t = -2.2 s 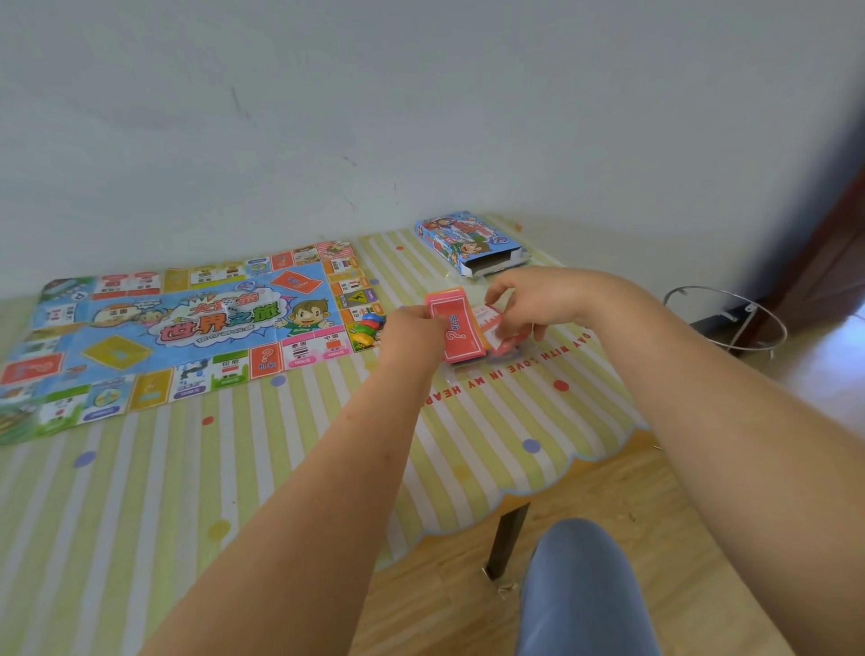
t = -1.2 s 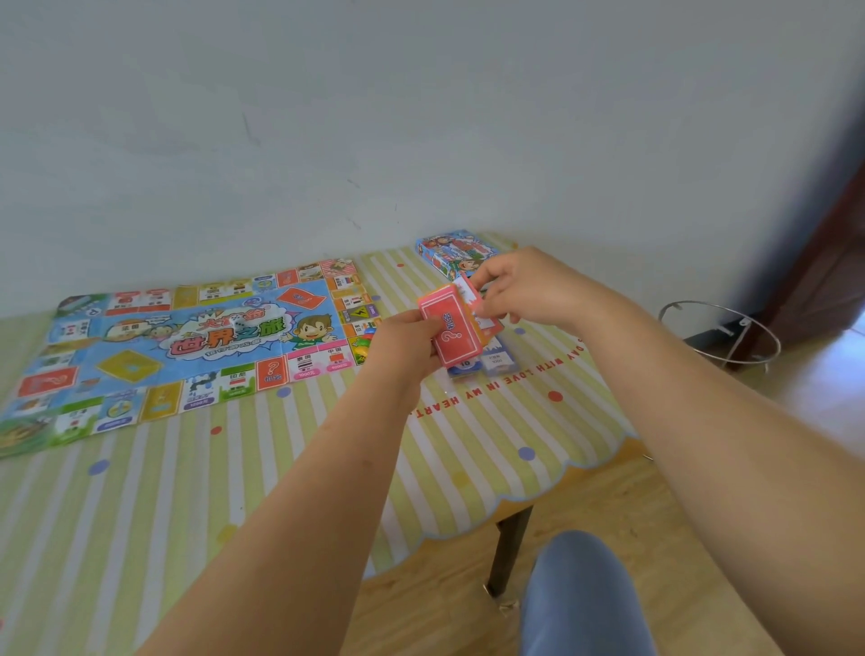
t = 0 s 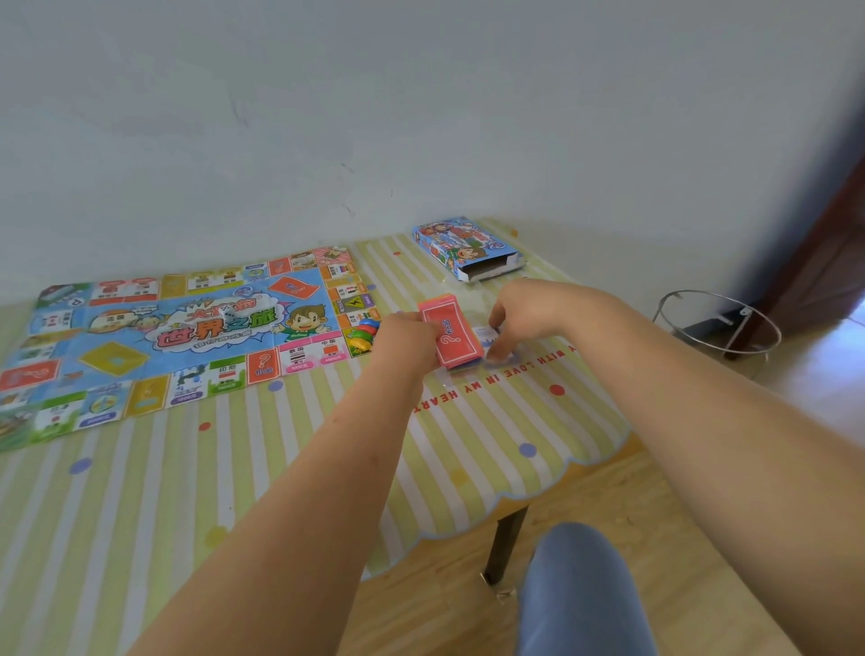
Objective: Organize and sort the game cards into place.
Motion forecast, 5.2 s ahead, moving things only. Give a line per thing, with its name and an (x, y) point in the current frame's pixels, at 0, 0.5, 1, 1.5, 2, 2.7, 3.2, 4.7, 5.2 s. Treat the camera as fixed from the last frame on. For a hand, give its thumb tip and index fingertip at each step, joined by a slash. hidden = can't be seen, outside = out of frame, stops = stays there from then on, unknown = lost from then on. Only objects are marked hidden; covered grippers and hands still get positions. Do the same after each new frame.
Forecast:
red question-mark cards: (450, 331) (450, 332) (451, 333) (450, 328) (436, 319) (356, 329) (329, 353) (245, 299) (229, 296)
blue-and-white property card: (493, 346) (494, 346) (488, 335) (496, 304) (465, 299) hidden hidden hidden hidden
left hand: (436, 329)/(440, 328) (438, 330)/(442, 328) (439, 329)/(442, 325) (440, 326)/(436, 321) (424, 317)/(426, 306) (335, 319)/(349, 301) (324, 357)/(326, 323) (225, 292)/(252, 294) (212, 294)/(227, 291)
right hand: (485, 361)/(495, 334) (485, 366)/(499, 345) (490, 361)/(474, 324) (512, 309)/(498, 285) (477, 295)/(453, 284) (372, 335)/(374, 332) (348, 358)/(333, 345) (253, 286)/(251, 282) (237, 281)/(241, 284)

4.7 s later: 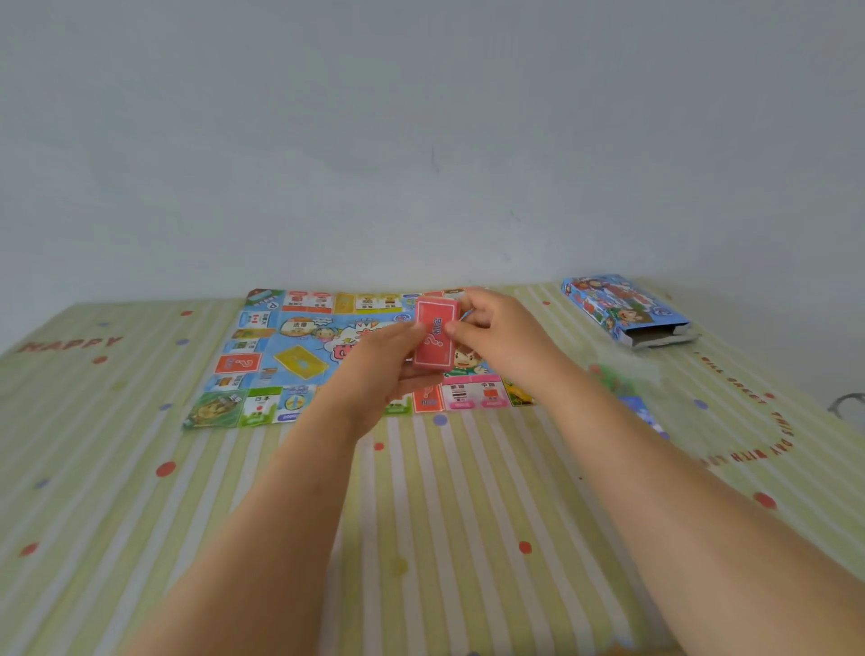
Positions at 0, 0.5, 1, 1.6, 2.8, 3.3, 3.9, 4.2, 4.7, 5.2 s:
red question-mark cards: (435, 333) (416, 327) (426, 329) (420, 334) (431, 337) (431, 337) (432, 338) (434, 339) (421, 353) (422, 352)
stack of multicolored property cards: hidden hidden hidden (385, 311) (364, 319) (365, 319) (367, 319) (365, 320) hidden hidden
left hand: (423, 325)/(439, 328) (404, 322)/(416, 322) (415, 322)/(433, 324) (406, 323)/(415, 319) (402, 326)/(403, 327) (408, 332)/(405, 329) (404, 326)/(406, 327) (391, 322)/(396, 329) (398, 334)/(403, 359) (395, 333)/(403, 353)
right hand: (446, 322)/(444, 318) (425, 314)/(427, 317) (433, 316)/(440, 314) (423, 327)/(432, 327) (433, 330)/(433, 326) (431, 335)/(429, 335) (432, 336)/(434, 337) (433, 333)/(435, 325) (422, 350)/(420, 337) (427, 348)/(429, 338)

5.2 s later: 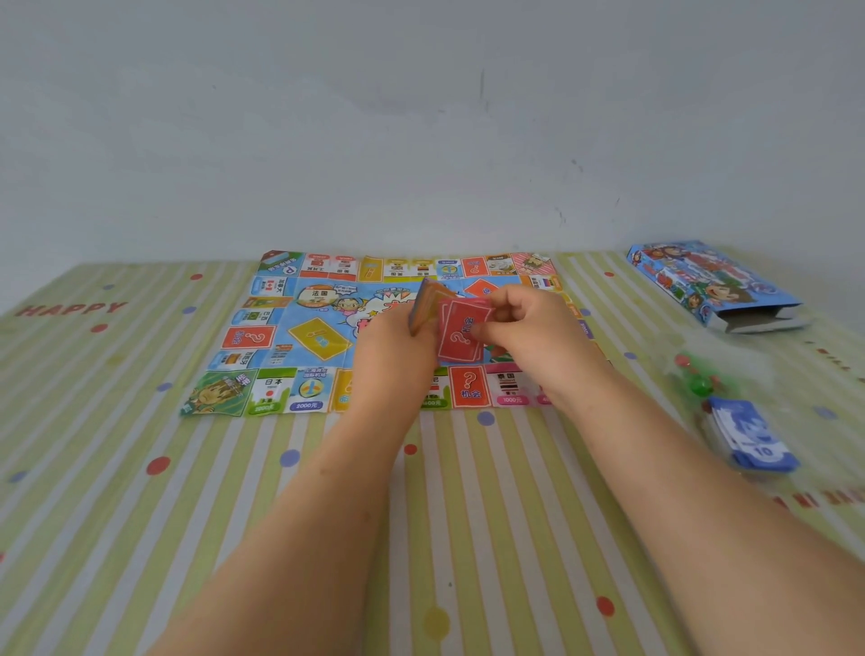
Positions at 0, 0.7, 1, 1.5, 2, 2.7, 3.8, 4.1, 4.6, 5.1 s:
red question-mark cards: (462, 331) (459, 331) (466, 323) (506, 286) (494, 288) (494, 291) (484, 288) stops
yellow cards: (431, 303) (432, 302) (431, 289) (439, 277) (446, 280) (442, 282) (407, 289) (387, 309) (408, 310) (416, 318)
stack of multicolored property cards: hidden hidden hidden hidden hidden hidden (372, 278) (347, 297) (365, 297) (358, 297)
left hand: (430, 308)/(440, 333) (425, 308)/(437, 334) (428, 293)/(432, 321) (438, 275)/(440, 305) (442, 278)/(455, 299) (437, 282)/(451, 298) (418, 286)/(415, 293) (390, 334)/(391, 323) (396, 329)/(410, 316) (389, 316)/(402, 308)
right hand: (469, 326)/(471, 315) (470, 320)/(469, 312) (477, 311)/(478, 304) (523, 266)/(523, 255) (499, 261)/(490, 253) (474, 292)/(490, 283) (484, 251)/(466, 233) (423, 283)/(418, 271) (413, 293)/(406, 297) (421, 305)/(421, 310)

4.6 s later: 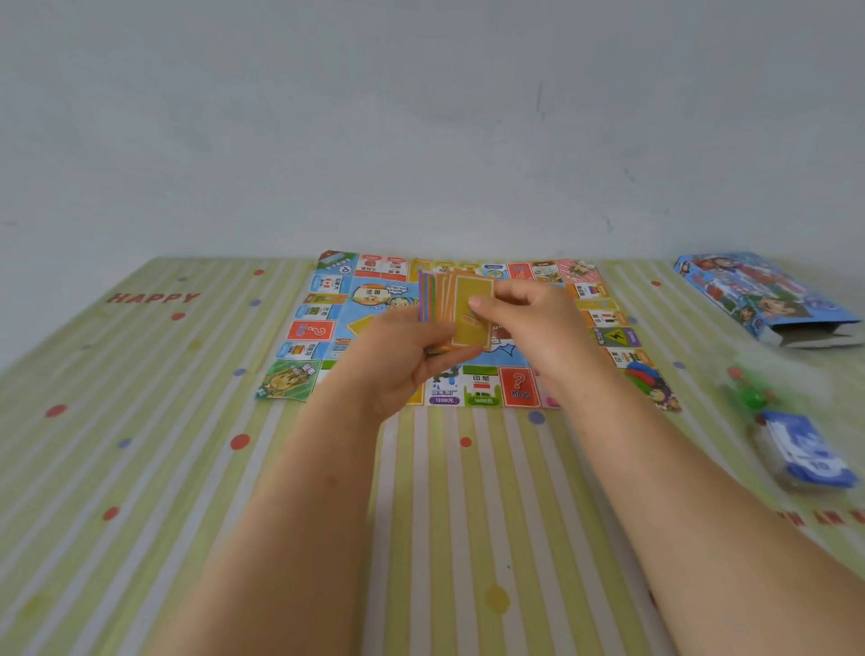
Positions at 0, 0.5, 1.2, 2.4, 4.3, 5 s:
yellow cards: (466, 311) (473, 319) (476, 320) (463, 336) (372, 333) (371, 333)
stack of multicolored property cards: (427, 298) (420, 297) (419, 295) (431, 299) (311, 304) (313, 297)
left hand: (454, 328)/(468, 317) (448, 316)/(459, 309) (450, 309)/(451, 304) (428, 309)/(445, 317) (321, 323)/(326, 326) (320, 314)/(336, 306)
right hand: (473, 295)/(466, 299) (478, 307)/(477, 312) (477, 310)/(474, 310) (463, 326)/(463, 326) (383, 320)/(384, 320) (366, 320)/(383, 301)

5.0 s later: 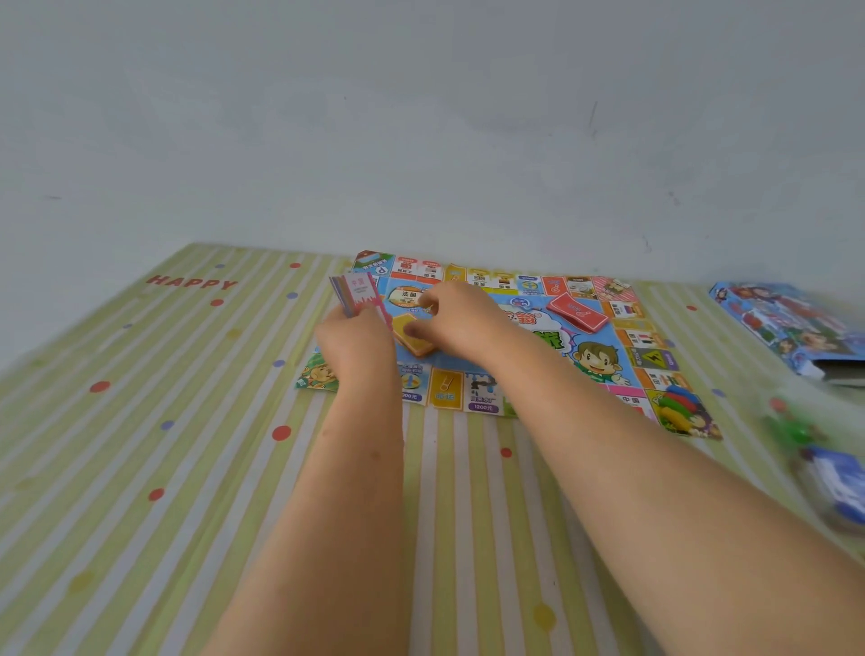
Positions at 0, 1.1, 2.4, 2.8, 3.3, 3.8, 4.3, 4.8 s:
stack of multicolored property cards: (358, 295) (544, 340) (533, 337) (530, 334) (531, 356) (427, 401) (326, 441) (293, 441)
left hand: (363, 313)/(381, 306) (534, 341)/(553, 340) (527, 330)/(523, 329) (522, 336)/(522, 329) (525, 362)/(528, 341) (422, 412)/(425, 383) (330, 453)/(320, 423) (305, 455)/(282, 420)
right hand: (408, 322)/(423, 304) (552, 314)/(554, 320) (551, 334)/(555, 328) (547, 330)/(550, 326) (534, 349)/(528, 341) (439, 388)/(433, 380) (343, 410)/(342, 410) (313, 416)/(323, 414)

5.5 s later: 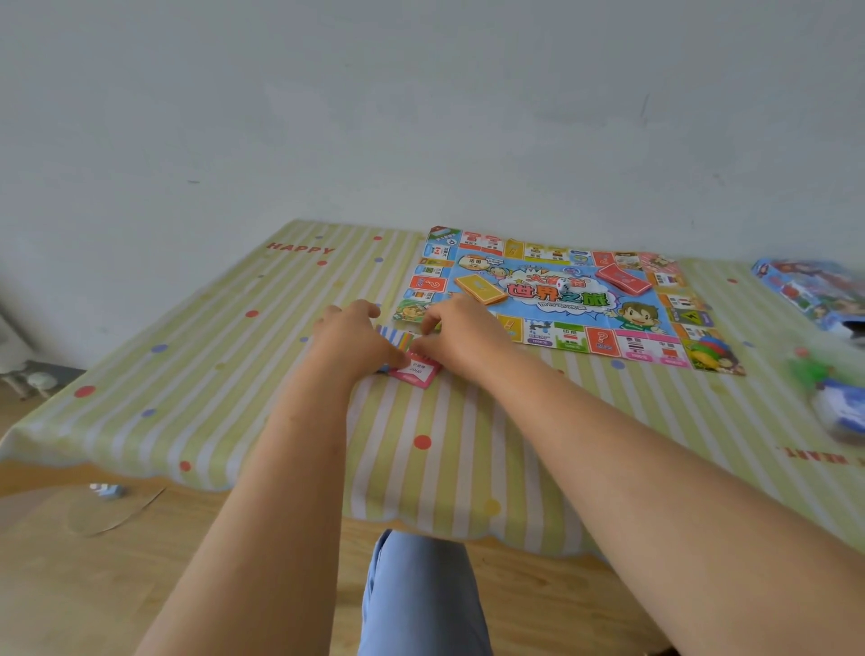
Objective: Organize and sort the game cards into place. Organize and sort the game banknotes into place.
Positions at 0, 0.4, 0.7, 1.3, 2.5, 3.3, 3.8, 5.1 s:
stack of blue game banknotes: (843, 406) (843, 406) (843, 406) (843, 406) (843, 406) (843, 406) (843, 406) outside
left hand: (407, 357)/(376, 308) (408, 328)/(402, 283) (461, 313)/(462, 280) (629, 321)/(655, 296) (835, 399)/(836, 390) (844, 410)/(842, 392) (853, 413)/(844, 391) outside/(858, 387)
right hand: (411, 341)/(423, 332) (470, 301)/(457, 310) (517, 299)/(504, 306) (714, 333)/(696, 326) outside/(849, 375) (856, 434)/(843, 410) (852, 434)/(841, 409) outside/(862, 391)

